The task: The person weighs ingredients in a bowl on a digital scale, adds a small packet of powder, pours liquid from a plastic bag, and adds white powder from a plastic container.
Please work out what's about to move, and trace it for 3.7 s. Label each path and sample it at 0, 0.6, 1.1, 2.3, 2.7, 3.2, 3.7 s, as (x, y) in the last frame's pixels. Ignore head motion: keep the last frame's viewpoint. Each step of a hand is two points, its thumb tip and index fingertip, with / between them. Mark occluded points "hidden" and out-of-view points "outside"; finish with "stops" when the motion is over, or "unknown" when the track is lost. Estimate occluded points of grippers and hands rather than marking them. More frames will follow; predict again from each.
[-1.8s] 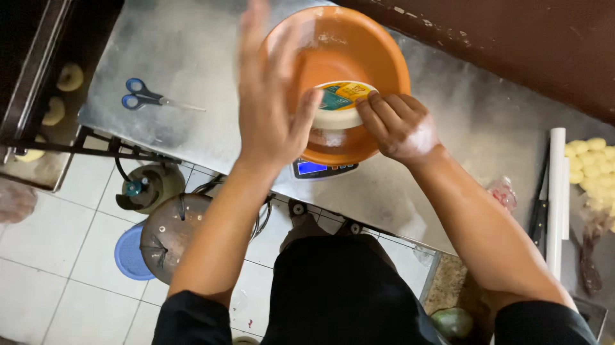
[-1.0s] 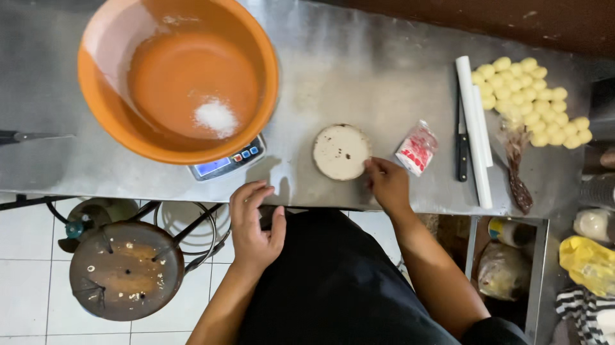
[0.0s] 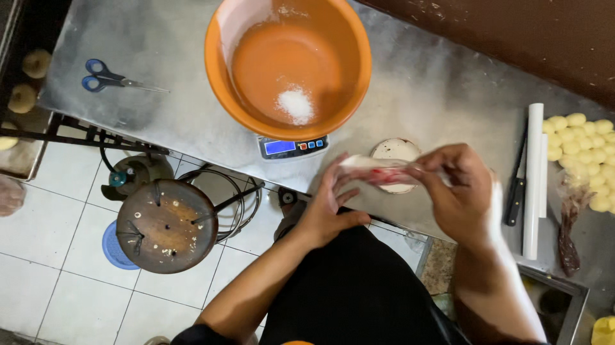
small red and white powder packet: (377, 172) (256, 89) (279, 82) (259, 68) (271, 76) (231, 48) (403, 171)
left hand: (367, 222)/(349, 162) (276, 109)/(258, 94) (283, 106)/(274, 94) (267, 93)/(260, 86) (263, 96)/(254, 91) (219, 85)/(237, 76) (349, 189)/(365, 180)
right hand: (412, 173)/(428, 172) (374, 186)/(374, 182) (369, 193)/(368, 189) (366, 172)/(363, 171) (366, 174)/(365, 176) (367, 176)/(367, 177) (411, 190)/(417, 180)

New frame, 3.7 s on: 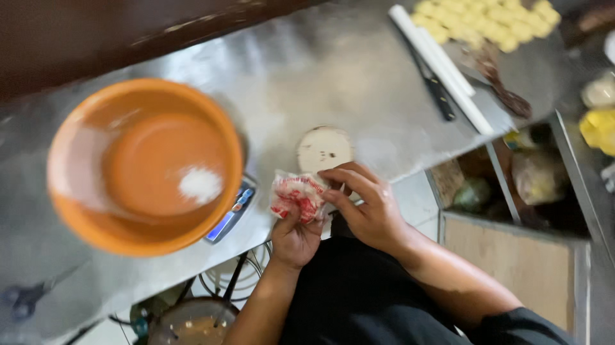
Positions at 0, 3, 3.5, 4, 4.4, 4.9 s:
clear plastic bag of beige ingredient: (600, 92) (610, 96) (549, 112) (467, 133) (371, 195) (293, 191)
left hand: (296, 209)/(303, 190) (450, 222)/(440, 216) (356, 208)/(330, 197) (275, 215)/(247, 197) (309, 226)/(277, 201) (319, 228)/(279, 191)
right hand: (327, 193)/(325, 180) outside unknown

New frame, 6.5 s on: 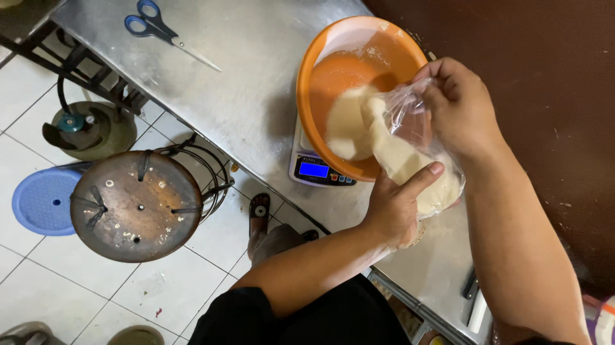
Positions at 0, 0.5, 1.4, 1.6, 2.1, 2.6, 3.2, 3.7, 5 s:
clear plastic bag of beige ingredient: (413, 151) (420, 163) (419, 176) (416, 166) (412, 157) (415, 166) (424, 161) (411, 150) (411, 167)
left hand: (440, 173)/(425, 143) (443, 185)/(424, 154) (443, 194)/(415, 160) (435, 188)/(421, 164) (436, 183)/(433, 165) (439, 191)/(422, 154) (439, 203)/(425, 171) (434, 170)/(431, 159) (426, 177)/(422, 178)
right hand: (418, 94)/(415, 91) (439, 111)/(426, 92) (404, 124)/(395, 125) (396, 114)/(396, 111) (396, 115)/(391, 110) (408, 117)/(405, 109) (417, 103)/(416, 107) (387, 114)/(383, 106) (385, 112)/(391, 112)

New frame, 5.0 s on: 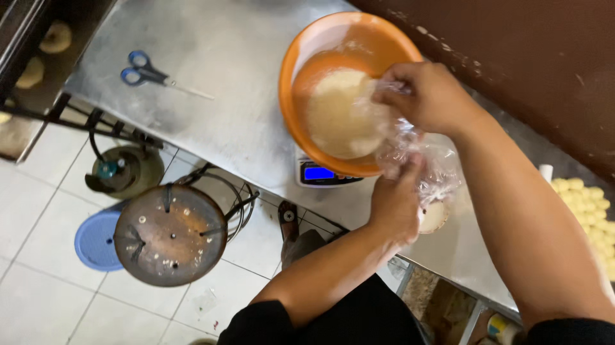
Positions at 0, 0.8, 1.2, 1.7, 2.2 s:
clear plastic bag of beige ingredient: (413, 153) (468, 292) hidden hidden hidden
left hand: (429, 161)/(428, 162) (440, 261)/(445, 267) outside outside outside
right hand: (376, 104)/(382, 101) outside/(483, 323) outside outside outside

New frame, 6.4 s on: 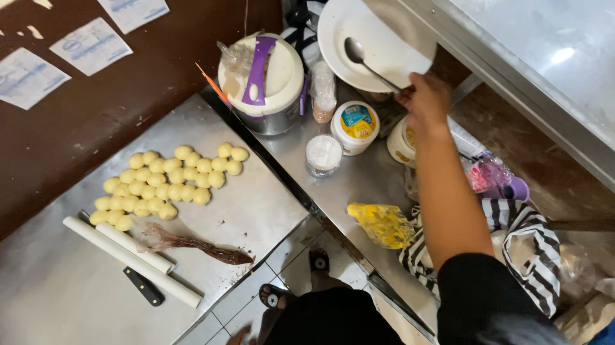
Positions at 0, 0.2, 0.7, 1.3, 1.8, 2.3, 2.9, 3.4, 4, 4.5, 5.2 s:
white dish with spoon: (376, 41) (404, 63) (469, 132) (402, 107) (357, 92) (355, 92) (355, 92) (355, 92) hidden hidden hidden
white plastic jar with food picture: (353, 136) (353, 136) (363, 137) (373, 167) (373, 167) (373, 167) (353, 180) (230, 297) outside outside outside
white jar lid with teal and yellow label: (357, 122) (357, 122) (366, 129) (381, 157) (381, 157) (381, 157) (359, 167) (253, 275) outside outside outside
small clear container with white top: (323, 155) (323, 155) (323, 155) (329, 143) (339, 138) (349, 134) (349, 134) (349, 134) hidden hidden hidden
right hand: (411, 78)/(411, 82) (448, 100)/(450, 105) (515, 173)/(519, 183) (434, 144)/(436, 151) (382, 124)/(380, 129) (390, 139)/(394, 138) (339, 198)/(364, 148) (252, 333)/(243, 239) outside outside outside

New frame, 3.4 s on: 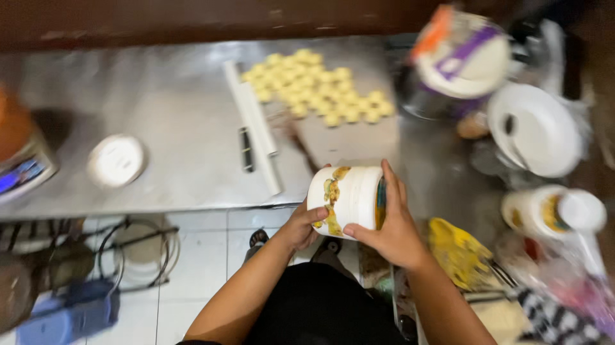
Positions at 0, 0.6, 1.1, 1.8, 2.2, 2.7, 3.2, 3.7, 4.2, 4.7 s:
white plastic jar with food picture: (343, 200) (151, 212) (102, 221) (50, 228) outside outside outside outside outside outside
white jar lid with teal and yellow label: (381, 198) (160, 207) (78, 206) (174, 178) stops
left hand: (331, 211)/(340, 187) (147, 238)/(149, 221) (82, 249)/(86, 230) (32, 254)/(20, 248) outside outside outside outside outside outside
right hand: (346, 238)/(386, 167) (150, 248)/(160, 176) (46, 255)/(85, 169) (150, 206)/(163, 158) (84, 193)/(58, 176) (89, 200)/(59, 178) (113, 216)/(98, 200) (131, 217)/(118, 204) (148, 210)/(138, 198) (157, 199)/(197, 162)

